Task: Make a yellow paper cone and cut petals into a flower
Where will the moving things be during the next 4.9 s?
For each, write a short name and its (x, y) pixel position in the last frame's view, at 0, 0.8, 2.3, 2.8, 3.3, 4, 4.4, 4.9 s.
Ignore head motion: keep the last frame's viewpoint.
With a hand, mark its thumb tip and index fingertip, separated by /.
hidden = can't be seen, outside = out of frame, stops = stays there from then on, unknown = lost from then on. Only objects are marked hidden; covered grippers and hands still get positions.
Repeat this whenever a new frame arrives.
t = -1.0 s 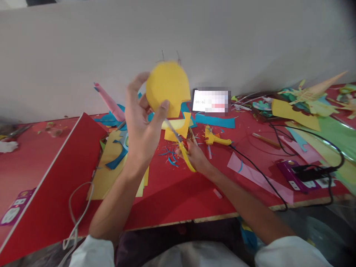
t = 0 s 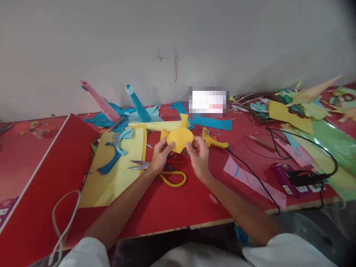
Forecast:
yellow paper flower cutout: (180, 139) (177, 143) (171, 128) (172, 135) (175, 135) (178, 137) stops
left hand: (174, 142)/(175, 144) (180, 146)/(170, 150) (165, 137)/(164, 141) (163, 138)/(161, 141) (162, 137)/(155, 125) (165, 139)/(165, 127) (164, 144)/(166, 130) (165, 145)/(167, 129)
right hand: (187, 141)/(190, 144) (186, 144)/(182, 142) (182, 145)/(185, 150) (189, 144)/(195, 135) (194, 135)/(189, 132) (193, 136)/(188, 128) (193, 142)/(188, 128) (194, 141)/(189, 126)

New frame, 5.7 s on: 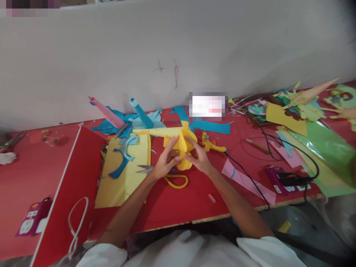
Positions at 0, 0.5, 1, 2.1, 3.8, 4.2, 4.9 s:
yellow paper flower cutout: (184, 149) (183, 152) (180, 156) (177, 150) (165, 148) (167, 146) (175, 138)
scissors with yellow and red handles: (164, 174) (164, 174) (164, 174) (164, 174) (164, 173) (164, 172) (179, 160)
left hand: (180, 156)/(179, 138) (173, 147)/(174, 147) (171, 146)/(170, 149) (166, 147)/(171, 140) (164, 143)/(161, 141) unknown
right hand: (184, 155)/(183, 140) (184, 153)/(185, 136) (181, 152)/(185, 135) (186, 148)/(186, 142) (169, 178)/(170, 167) (170, 177)/(170, 167) (172, 166)/(176, 160)

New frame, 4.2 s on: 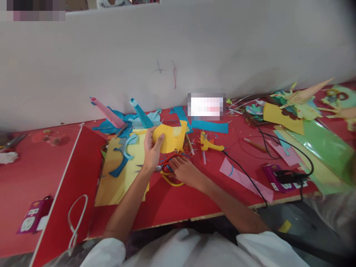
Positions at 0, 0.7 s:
yellow paper flower cutout: (166, 144) (172, 135)
scissors with yellow and red handles: (163, 170) (178, 157)
right hand: (169, 176)/(169, 165) (171, 164)/(175, 158)

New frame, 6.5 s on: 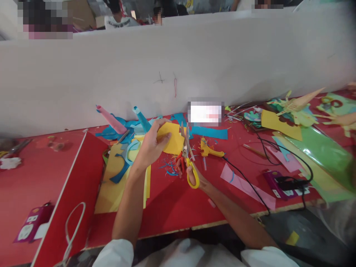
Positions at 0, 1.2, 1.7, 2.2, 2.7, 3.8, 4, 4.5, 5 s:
left hand: (170, 133)/(171, 122) (171, 135)/(166, 115) (171, 136)/(168, 116) (170, 136)/(169, 118) (173, 136)/(170, 118) (172, 133)/(174, 122) (172, 133)/(175, 123) (173, 134)/(173, 119) (173, 134)/(172, 119)

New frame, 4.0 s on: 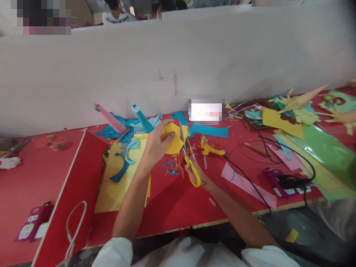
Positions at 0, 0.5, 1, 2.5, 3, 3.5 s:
yellow paper flower cutout: (172, 139) (172, 138) (172, 138) (176, 153) (174, 157) (173, 127)
scissors with yellow and red handles: (186, 156) (185, 155) (186, 156) hidden (194, 155) (190, 153)
left hand: (173, 132)/(175, 121) (174, 133)/(173, 117) (173, 133)/(172, 117) (179, 152)/(179, 139) (177, 164)/(173, 152) (179, 138)/(177, 123)

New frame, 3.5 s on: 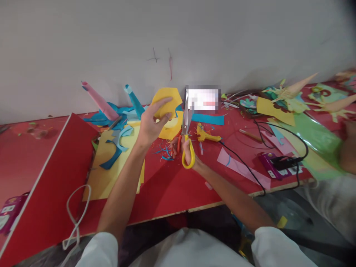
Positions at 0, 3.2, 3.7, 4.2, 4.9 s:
yellow paper flower cutout: (167, 103) (171, 111) (168, 112) (165, 111) (176, 121)
scissors with yellow and red handles: (185, 134) (185, 139) (183, 140) (182, 140) (203, 136)
left hand: (173, 114)/(171, 99) (177, 117)/(175, 102) (174, 119)/(175, 103) (173, 121)/(172, 101) (177, 129)/(183, 113)
right hand: (186, 140)/(175, 145) (184, 145)/(176, 152) (183, 149)/(171, 150) (182, 147)/(173, 151) (181, 140)/(186, 139)

